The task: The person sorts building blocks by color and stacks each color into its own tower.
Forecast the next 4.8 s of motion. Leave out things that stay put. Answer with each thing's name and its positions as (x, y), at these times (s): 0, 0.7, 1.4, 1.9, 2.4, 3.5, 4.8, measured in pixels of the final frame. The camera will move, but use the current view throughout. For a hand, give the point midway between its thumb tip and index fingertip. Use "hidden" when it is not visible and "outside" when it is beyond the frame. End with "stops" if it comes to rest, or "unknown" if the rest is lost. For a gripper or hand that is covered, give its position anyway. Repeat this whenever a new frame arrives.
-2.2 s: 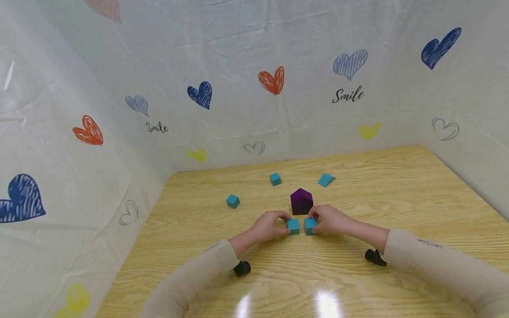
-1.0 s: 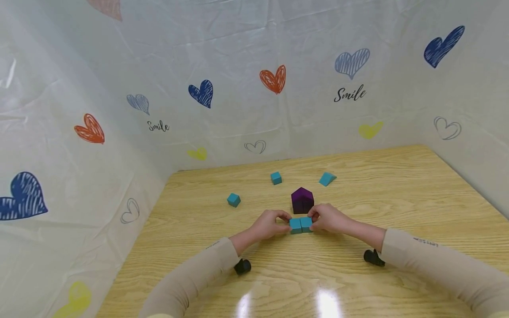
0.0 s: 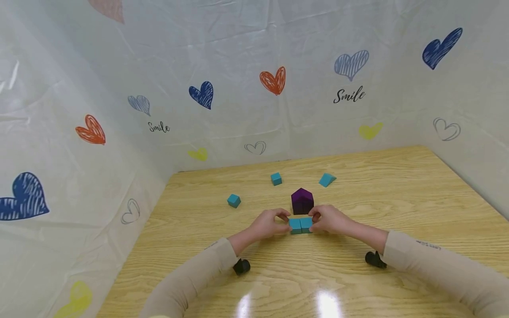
teal cube block: (276, 178) (276, 178) (276, 178) (276, 179) (279, 172) (302, 214) (306, 219)
left hand: (290, 224) (261, 180) (271, 177) (274, 178) (276, 173) (300, 216) (303, 221)

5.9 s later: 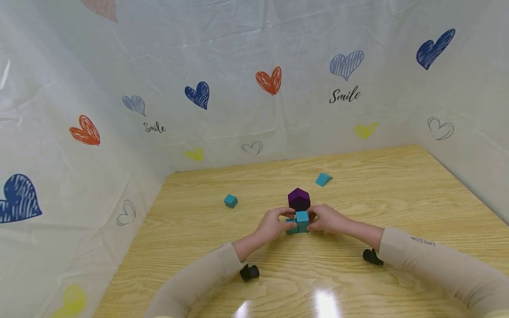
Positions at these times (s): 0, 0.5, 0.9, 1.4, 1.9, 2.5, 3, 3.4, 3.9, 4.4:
teal cube block: (231, 201) (231, 201) (231, 201) (230, 200) (230, 199) (231, 200) (239, 199) (256, 203) (275, 212) (285, 218)
left hand: (295, 219) (261, 203) (234, 195) (226, 196) (226, 200) (227, 203) (235, 201) (253, 205) (273, 215) (283, 220)

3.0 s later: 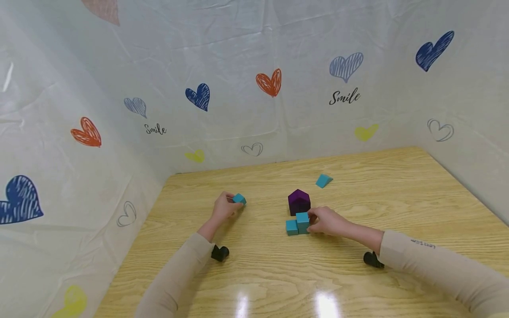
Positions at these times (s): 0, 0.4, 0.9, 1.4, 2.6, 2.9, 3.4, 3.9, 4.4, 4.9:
teal cube block: (239, 201) (256, 204) (275, 213) (285, 219) (291, 221) stops
left hand: (236, 203) (253, 206) (273, 216) (283, 222) (289, 224) (289, 224) (288, 223) stops
right hand: (305, 228) (305, 227) (306, 227) (305, 228) (305, 228) (305, 229) (313, 219) (326, 177) stops

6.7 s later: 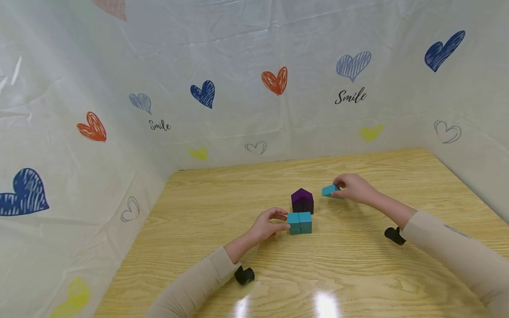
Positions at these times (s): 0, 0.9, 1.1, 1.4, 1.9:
teal triangular block: (330, 190) (318, 200) (313, 203) (307, 208) (298, 214)
right hand: (332, 192) (319, 202) (314, 204) (307, 209) (298, 215)

